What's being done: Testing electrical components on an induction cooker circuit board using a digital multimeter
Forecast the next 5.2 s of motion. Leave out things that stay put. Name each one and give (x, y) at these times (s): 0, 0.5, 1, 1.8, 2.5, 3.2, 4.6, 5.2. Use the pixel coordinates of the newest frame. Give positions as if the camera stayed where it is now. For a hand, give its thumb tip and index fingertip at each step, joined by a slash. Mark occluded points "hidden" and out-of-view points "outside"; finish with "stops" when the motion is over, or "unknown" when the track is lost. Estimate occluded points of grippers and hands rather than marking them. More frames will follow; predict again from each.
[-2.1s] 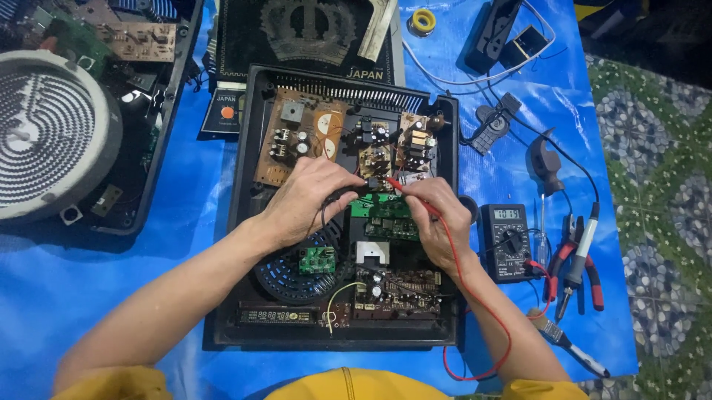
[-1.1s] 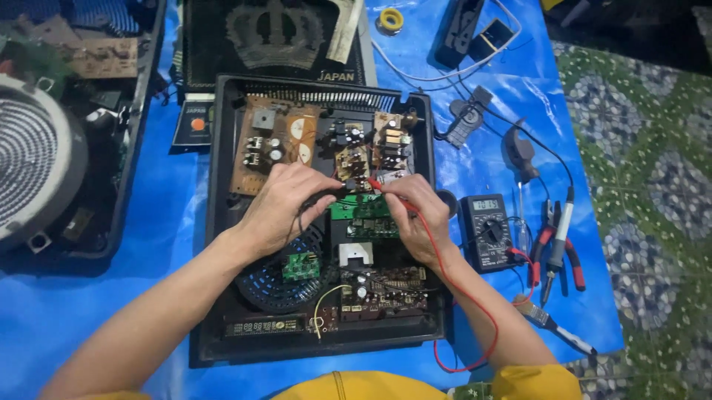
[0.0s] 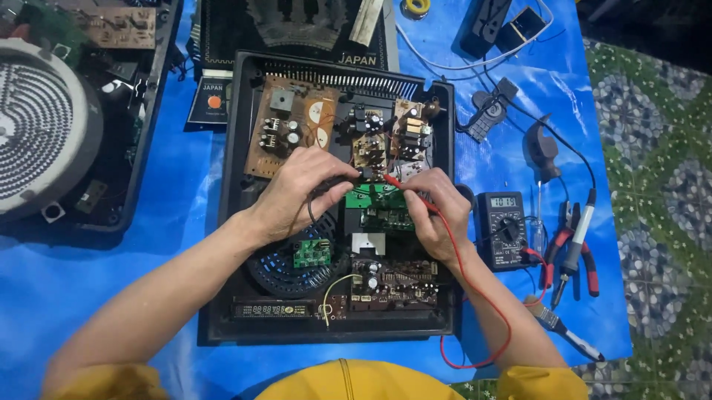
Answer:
red multimeter probe: (403, 187) (403, 186) (407, 191) (410, 169) (387, 170) (379, 171) stops
black multimeter probe: (336, 181) (336, 183) (336, 182) (323, 167) (338, 159) stops
left hand: (354, 185)/(358, 177) (354, 188)/(361, 179) (354, 187)/(361, 177) (344, 169)/(347, 161) (353, 162)/(352, 157) stops
right hand: (408, 189)/(400, 188) (411, 188)/(401, 188) (413, 191)/(405, 193) (418, 170)/(416, 166) (397, 171)/(388, 170) (381, 183)/(375, 175) (386, 179)/(378, 176) (385, 181)/(379, 178)

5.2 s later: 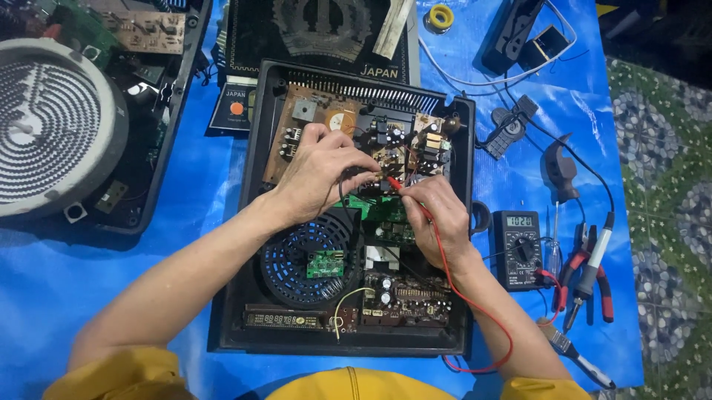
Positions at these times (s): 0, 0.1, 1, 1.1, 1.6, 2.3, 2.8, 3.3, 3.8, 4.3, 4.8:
red multimeter probe: (400, 188) (400, 187) (402, 188) (402, 188) (403, 188) (403, 187) (403, 187) (404, 187) (425, 156) (413, 158) (407, 158)
right hand: (404, 196)/(399, 193) (405, 196)/(400, 193) (406, 197)/(400, 192) (406, 196)/(401, 192) (407, 195)/(401, 190) (406, 195)/(400, 190) (407, 195)/(400, 191) (406, 197)/(400, 192) (426, 163)/(427, 151) (418, 150)/(414, 158) (409, 157)/(407, 156)

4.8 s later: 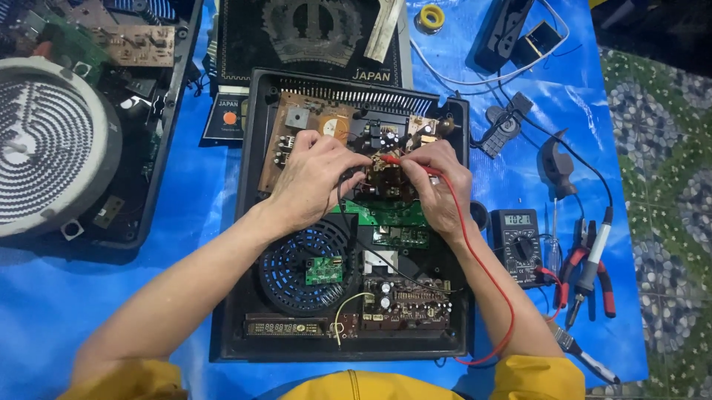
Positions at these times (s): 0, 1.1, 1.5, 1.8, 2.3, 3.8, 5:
red multimeter probe: (402, 162) (411, 163) (410, 165) (409, 163) (403, 165) (422, 158) (429, 171)
right hand: (403, 161)/(402, 160) (416, 155)/(412, 164) (413, 156)/(410, 166) (412, 156)/(409, 165) (407, 159)/(405, 165) (425, 148)/(421, 157) (436, 153)/(429, 168)

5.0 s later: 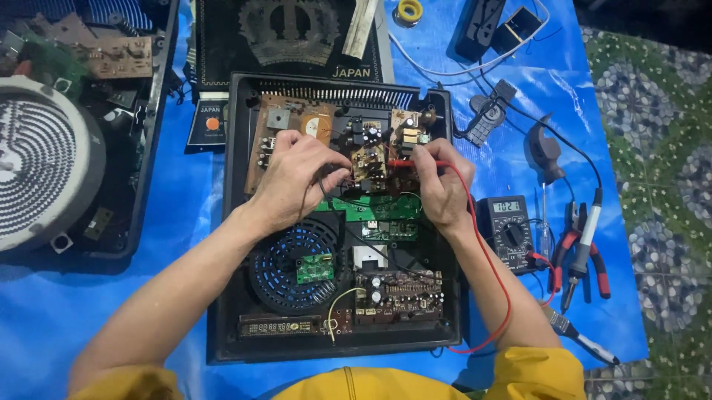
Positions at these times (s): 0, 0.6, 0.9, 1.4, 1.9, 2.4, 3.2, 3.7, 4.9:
red multimeter probe: (412, 163) (407, 167) (411, 169) (400, 176) (399, 177) (400, 172) (407, 197) (407, 198) (397, 202)
black multimeter probe: (329, 169) (333, 173) (332, 173) (337, 180) (337, 181) (333, 179) (328, 213) stops
left hand: (349, 171)/(349, 165) (350, 174)/(350, 169) (349, 176)/(349, 170) (353, 184)/(351, 178) (353, 183)/(351, 178) (351, 182)/(350, 176) (348, 216)/(350, 209) stops
right hand: (417, 145)/(412, 160) (411, 150)/(407, 163) (409, 156)/(407, 169) (400, 162)/(399, 176) (399, 162)/(399, 179) (400, 164)/(400, 170) (410, 193)/(405, 193) (411, 192)/(405, 194) (393, 205)/(391, 207)

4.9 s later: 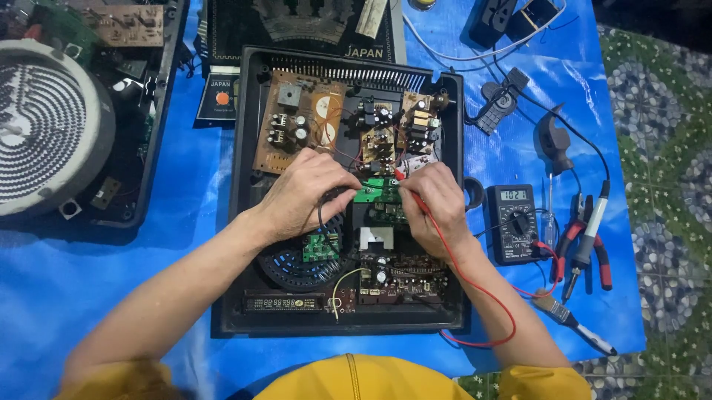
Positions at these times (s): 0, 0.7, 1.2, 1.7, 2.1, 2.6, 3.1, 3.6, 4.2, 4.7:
right hand: (402, 185)/(399, 188) (412, 179)/(407, 181) (410, 180)/(404, 183) (409, 181)/(404, 184) (406, 182)/(402, 185) (407, 181)/(402, 184) (406, 181)/(402, 182) (413, 179)/(407, 176) (411, 180)/(406, 179) (416, 178)/(412, 179)

